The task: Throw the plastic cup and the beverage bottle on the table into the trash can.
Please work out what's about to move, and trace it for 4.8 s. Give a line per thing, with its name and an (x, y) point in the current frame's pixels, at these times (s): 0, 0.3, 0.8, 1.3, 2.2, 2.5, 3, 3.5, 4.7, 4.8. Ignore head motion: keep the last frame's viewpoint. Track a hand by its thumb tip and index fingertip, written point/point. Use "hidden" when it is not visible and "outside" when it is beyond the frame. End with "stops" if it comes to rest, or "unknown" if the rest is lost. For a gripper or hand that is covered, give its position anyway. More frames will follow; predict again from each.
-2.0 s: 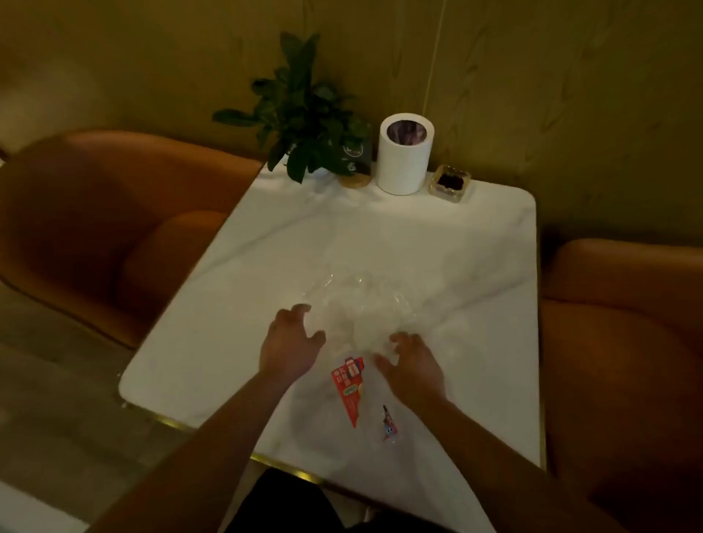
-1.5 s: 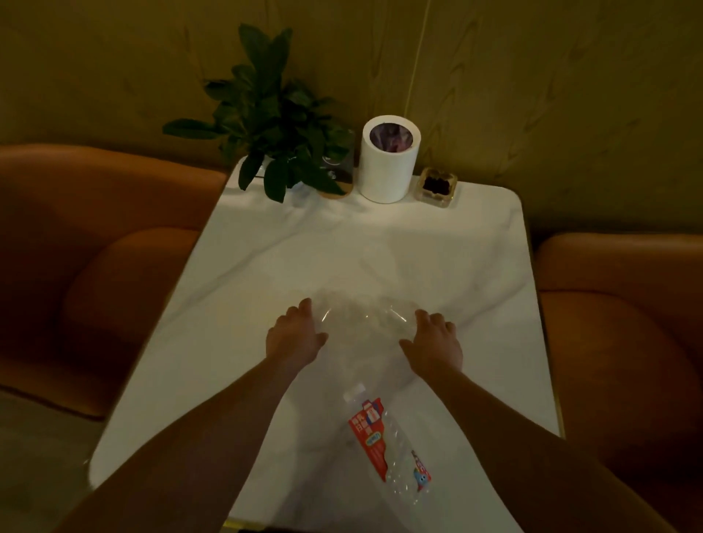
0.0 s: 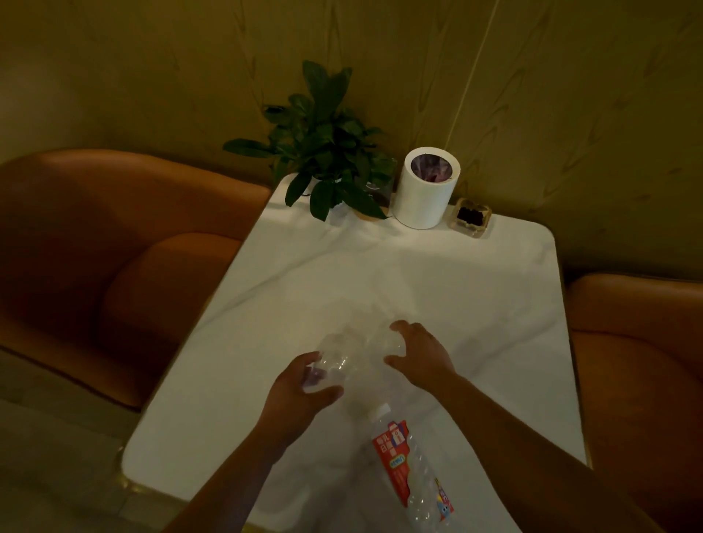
clear plastic cup: (327, 368) (322, 357) (332, 343) (336, 353) (345, 383) (338, 388) (323, 397) (324, 520) outside outside
clear plastic cup: (387, 341) (389, 342) (381, 364) (375, 373) (364, 388) (355, 391) (341, 402) (346, 513) outside outside
clear bottle with red label: (409, 466) (409, 466) (409, 466) (409, 466) (409, 466) (399, 458) (415, 437) (411, 469) outside outside
left hand: (341, 392)/(324, 357) (337, 376)/(321, 353) (345, 349)/(325, 322) (338, 349)/(326, 311) (349, 378)/(337, 348) (343, 383)/(330, 357) (333, 394)/(321, 362) (325, 523)/(293, 480) outside outside
right hand: (383, 358)/(392, 327) (381, 360)/(394, 341) (388, 382)/(397, 363) (390, 387)/(392, 362) (395, 432)/(417, 396) (380, 484)/(409, 429) (398, 462)/(431, 413) (410, 518)/(422, 440) outside outside

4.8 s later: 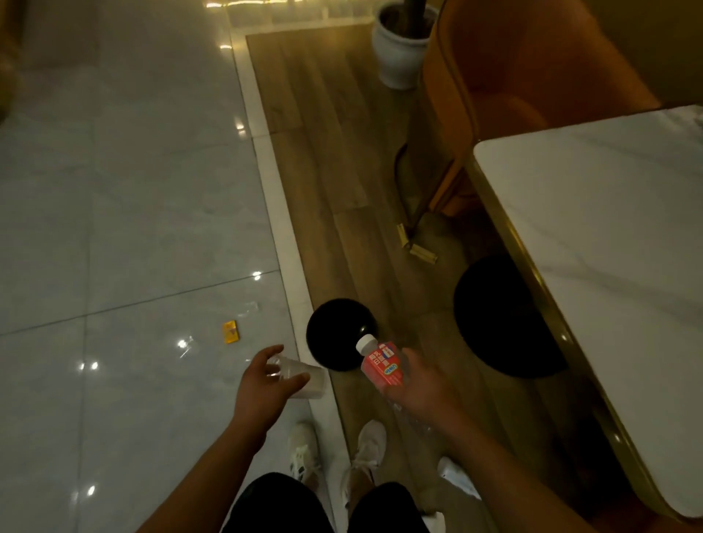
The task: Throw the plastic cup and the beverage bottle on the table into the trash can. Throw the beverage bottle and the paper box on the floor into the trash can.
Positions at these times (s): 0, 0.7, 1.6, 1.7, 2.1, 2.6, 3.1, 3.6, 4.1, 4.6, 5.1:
clear plastic cup: (297, 378) (313, 343) (327, 338) hidden hidden hidden hidden hidden hidden hidden hidden
clear plastic cup: (310, 381) (317, 346) (328, 339) hidden hidden hidden hidden hidden hidden hidden hidden
clear bottle with red label: (390, 371) (365, 357) (344, 347) stops
white paper box: (434, 523) (434, 523) (434, 523) (434, 523) (434, 523) (434, 523) (434, 523) (434, 523) (434, 523) (434, 523) outside
left hand: (305, 375)/(284, 345) (320, 354)/(308, 327) (327, 348)/(327, 322) (326, 347)/(327, 325) (327, 350)/(329, 330) (338, 382)/(339, 359) (338, 448)/(341, 418) outside/(377, 517) outside outside/(450, 531) (454, 498)/(475, 481)
right hand: (374, 381)/(398, 354) (353, 355)/(365, 345) (345, 349)/(353, 338) (346, 348)/(354, 339) (347, 353)/(354, 348) (374, 388)/(380, 377) (407, 486)/(412, 478) outside outside outside outside/(450, 529)

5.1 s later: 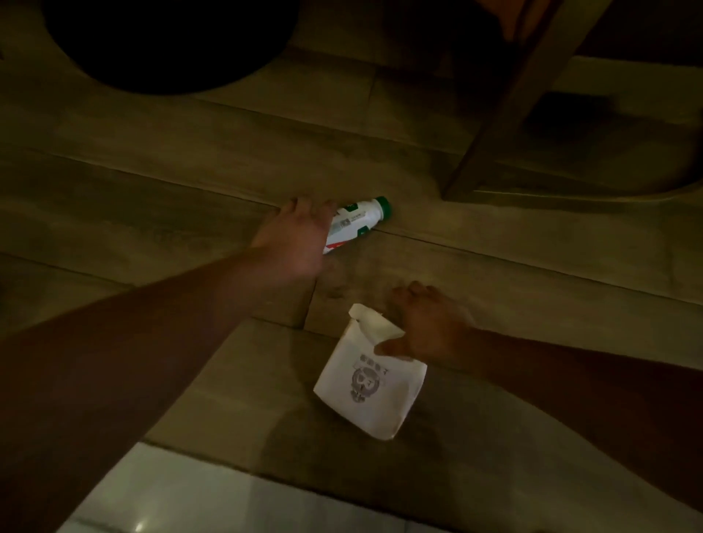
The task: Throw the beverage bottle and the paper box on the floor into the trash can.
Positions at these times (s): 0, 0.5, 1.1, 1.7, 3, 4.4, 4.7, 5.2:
white bottle with green cap: (343, 226) (330, 236) (303, 225) (303, 244) hidden hidden hidden outside
white paper box: (370, 374) (371, 368) (380, 285) (398, 278) hidden hidden outside outside
left hand: (335, 260)/(329, 201) (322, 271)/(313, 220) (300, 254)/(290, 210) (310, 282)/(290, 239) unknown
right hand: (376, 351)/(388, 303) (378, 329)/(389, 321) (409, 270)/(417, 265) (445, 276)/(448, 268) unknown

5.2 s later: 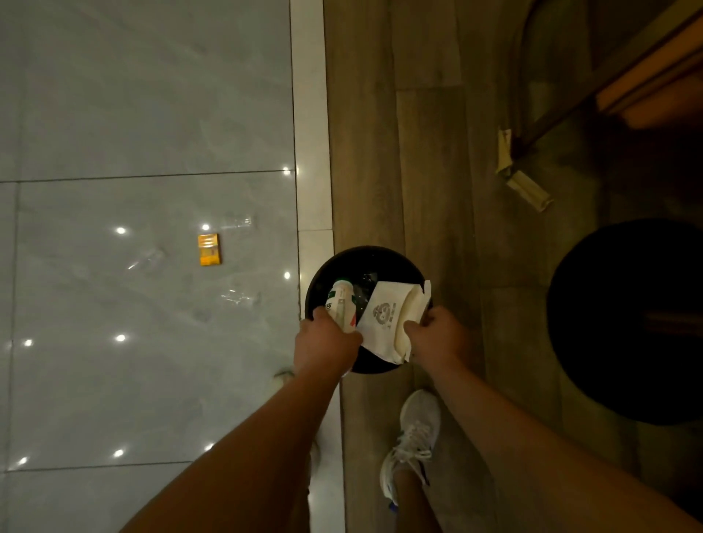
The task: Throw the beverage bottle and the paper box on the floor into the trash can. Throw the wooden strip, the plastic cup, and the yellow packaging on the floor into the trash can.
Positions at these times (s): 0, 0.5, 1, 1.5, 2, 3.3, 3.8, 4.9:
white bottle with green cap: (341, 309) (360, 320) stops
left hand: (358, 332)/(327, 311) (344, 351)/(327, 327) outside/(280, 493) outside outside outside outside (498, 143)/(516, 157)
right hand: (405, 324)/(415, 326) (388, 354)/(399, 352) outside/(461, 524) outside outside outside outside (510, 187)/(541, 176)

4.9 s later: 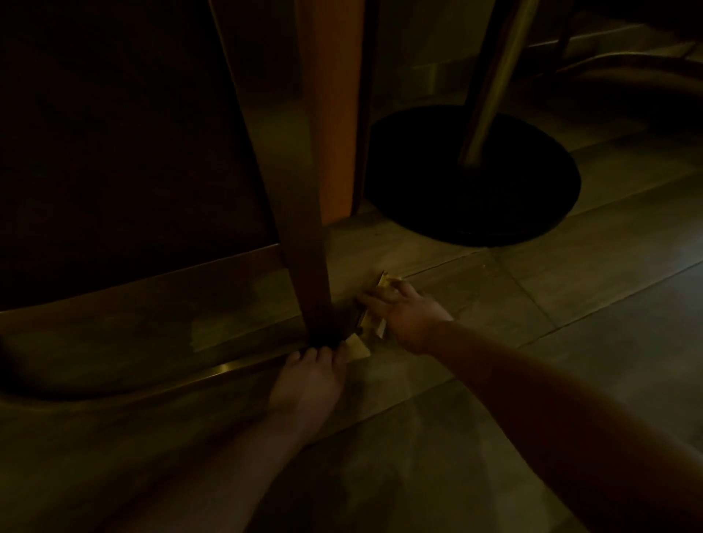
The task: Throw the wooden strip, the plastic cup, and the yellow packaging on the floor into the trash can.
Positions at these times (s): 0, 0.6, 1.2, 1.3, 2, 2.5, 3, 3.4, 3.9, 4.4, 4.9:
tan wooden strip: (349, 349) (380, 355) (573, 391) (603, 427) outside hidden hidden hidden outside hidden outside
tan wooden strip: (376, 306) (440, 325) (667, 522) outside outside hidden hidden hidden outside outside outside
left hand: (322, 376)/(341, 338) (373, 384)/(376, 349) (552, 428)/(556, 369) (604, 481)/(606, 416) outside unknown
right hand: (389, 333)/(362, 294) (438, 340)/(442, 332) (646, 498)/(654, 489) outside outside unknown

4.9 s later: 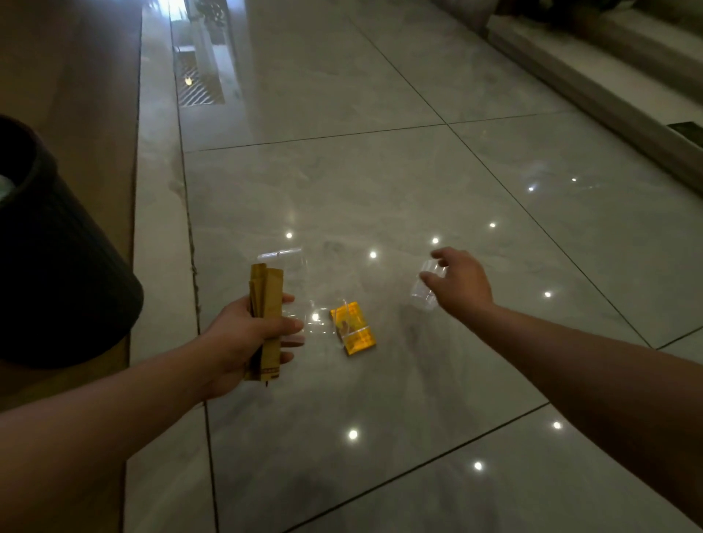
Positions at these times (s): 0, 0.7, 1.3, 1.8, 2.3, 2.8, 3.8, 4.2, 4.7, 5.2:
tan wooden strip: (257, 313) (240, 316) (161, 285) (143, 285) (119, 285) (118, 288) (151, 277) (157, 288) (149, 306) outside
tan wooden strip: (271, 324) (259, 325) (189, 291) (171, 293) (144, 292) (141, 294) (169, 287) (174, 297) (169, 311) outside
clear plastic cup: (305, 324) (288, 316) (234, 277) (226, 278) (200, 278) (201, 284) (232, 278) (233, 284) (226, 302) (62, 413)
clear plastic cup: (429, 282) (408, 280) (279, 255) (248, 276) (205, 274) (207, 279) (235, 277) (237, 284) (229, 299) (25, 381)
clear plastic cup: (282, 263) (282, 263) (282, 263) (282, 263) (282, 263) (273, 270) (247, 276) (247, 282) (239, 296) (29, 352)
small yellow package: (353, 327) (353, 327) (353, 327) (353, 327) (353, 327) (353, 327) (353, 327) (338, 320) (326, 314) (421, 462)
left hand: (302, 324)/(296, 298) (286, 322)/(283, 299) (224, 284)/(223, 256) (212, 295)/(214, 255) (185, 286)/(185, 264) (181, 290)/(182, 266) (210, 289)/(210, 256) (212, 297)/(212, 267) (206, 308)/(205, 286) outside
right hand: (421, 274)/(435, 255) (404, 264)/(411, 259) (287, 232)/(282, 226) (263, 227)/(245, 235) (310, 262)/(315, 231) (277, 284)/(287, 256) (315, 272)/(324, 268) (331, 343)/(350, 310) (323, 333)/(334, 296) (408, 476)/(425, 394)

